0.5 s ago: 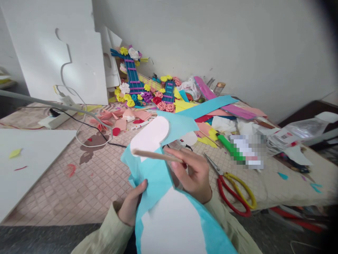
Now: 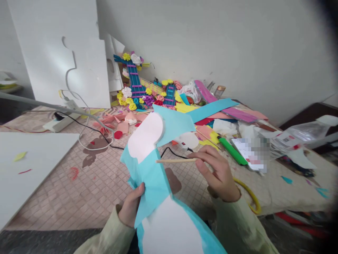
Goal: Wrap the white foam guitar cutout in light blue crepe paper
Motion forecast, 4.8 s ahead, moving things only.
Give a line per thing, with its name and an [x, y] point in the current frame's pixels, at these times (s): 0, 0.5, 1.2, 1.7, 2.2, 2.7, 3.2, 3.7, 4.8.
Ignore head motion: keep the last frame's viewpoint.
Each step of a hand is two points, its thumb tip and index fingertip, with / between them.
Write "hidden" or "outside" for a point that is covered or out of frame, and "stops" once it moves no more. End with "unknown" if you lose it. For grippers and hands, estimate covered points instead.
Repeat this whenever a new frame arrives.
white foam guitar cutout with light blue crepe paper: [154, 183] [158, 188] [162, 196] [163, 197] [158, 190] [137, 172] [161, 165] [168, 167] [161, 171]
thin wooden stick: [181, 160] [191, 152] [180, 156] [187, 164] [194, 171] [229, 158] [226, 159] [222, 162] [222, 162]
left hand: [146, 185]/[156, 183] [146, 188]/[159, 190] [144, 195]/[155, 189] [144, 194]/[159, 185] [146, 189]/[153, 192] [135, 173]/[142, 167] [155, 170]/[151, 161] [161, 170]/[160, 159] [159, 171]/[157, 159]
right hand: [197, 163]/[189, 160] [209, 151]/[209, 157] [221, 147]/[223, 155] unknown

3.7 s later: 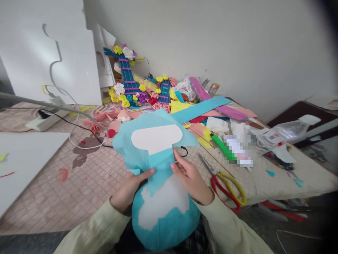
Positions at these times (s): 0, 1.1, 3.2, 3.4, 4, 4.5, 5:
white foam guitar cutout with light blue crepe paper: [161, 166] [154, 169] [129, 169] [129, 169] [131, 166] [137, 159] [138, 158]
right hand: [173, 164]/[172, 147] [164, 157]/[164, 165] [134, 158]/[135, 156] [129, 148]/[132, 151] [179, 174]/[178, 174] [169, 121]/[168, 123] [166, 129]/[165, 125]

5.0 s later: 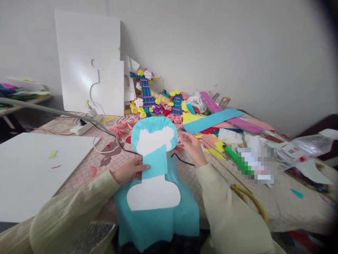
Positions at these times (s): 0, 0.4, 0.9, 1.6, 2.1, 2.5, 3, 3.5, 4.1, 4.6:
white foam guitar cutout with light blue crepe paper: [155, 162] [156, 162] [157, 168] [158, 171] [162, 176] [164, 178] [164, 180] [165, 180] [162, 185] [163, 188]
left hand: [152, 166]/[153, 164] [155, 167]/[152, 166] [154, 174]/[154, 168] [154, 178]/[153, 173] [160, 183]/[158, 177] [162, 186]/[159, 181] [161, 186]/[159, 180] [162, 187]/[161, 184] [166, 182]/[166, 179] [166, 184]/[166, 182]
right hand: [180, 137]/[179, 134] [165, 169]/[162, 158] [171, 170]/[171, 157] [177, 172]/[174, 169] [174, 185]/[171, 173] [180, 178]/[180, 168] [178, 173]/[178, 175] [192, 180]/[187, 176] [177, 190]/[173, 182] [173, 185]/[172, 176]

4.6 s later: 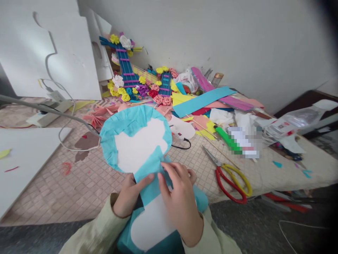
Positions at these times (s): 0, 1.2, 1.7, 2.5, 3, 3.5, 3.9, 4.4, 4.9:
white foam guitar cutout with light blue crepe paper: [151, 178] [153, 180] [150, 179] [151, 179] [145, 162] [150, 146] [151, 148] stops
left hand: [153, 174]/[154, 171] [155, 176]/[156, 176] [151, 174]/[151, 168] [154, 174]/[152, 164] [147, 156]/[143, 145] [152, 135]/[154, 133] [151, 137]/[149, 131] stops
right hand: [161, 175]/[159, 165] [163, 171]/[161, 163] [204, 182]/[199, 172] [157, 164]/[156, 163] [150, 148]/[148, 146] [158, 132]/[159, 136] [159, 134]/[160, 138] [160, 136]/[159, 140] [158, 138]/[160, 141]

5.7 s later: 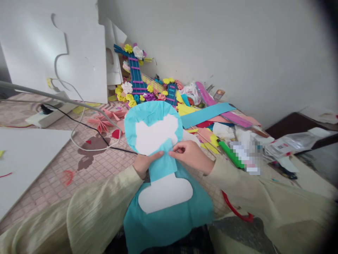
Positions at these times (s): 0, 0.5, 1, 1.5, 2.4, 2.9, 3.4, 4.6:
left hand: [164, 150]/[153, 137] [164, 151]/[154, 139] [164, 151]/[155, 138] [164, 151]/[154, 139] [163, 150]/[156, 138] [163, 151]/[158, 141] [161, 153]/[165, 147] [162, 151]/[157, 141]
right hand: [170, 153]/[175, 157] [170, 151]/[172, 155] [170, 150]/[173, 155] [170, 150]/[172, 155] [173, 153]/[169, 153] [176, 152]/[168, 150] [177, 157]/[168, 154] [173, 155]/[173, 156]

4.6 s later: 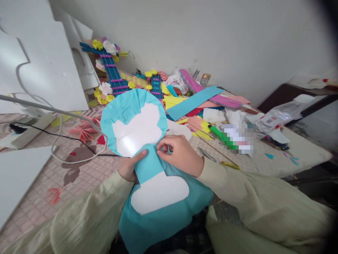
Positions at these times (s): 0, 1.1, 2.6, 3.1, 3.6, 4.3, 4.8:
white foam guitar cutout with light blue crepe paper: [149, 162] [150, 160] [148, 154] [163, 141] [160, 140] [164, 142] [162, 142]
scissors with red and yellow handles: [222, 164] [222, 164] hidden [234, 193] [196, 202] [195, 201] [194, 204]
left hand: [148, 149]/[143, 140] [150, 149]/[141, 137] [148, 146]/[139, 136] [170, 128]/[157, 110] [166, 125]/[151, 109] [169, 129]/[160, 114] [168, 128]/[153, 111]

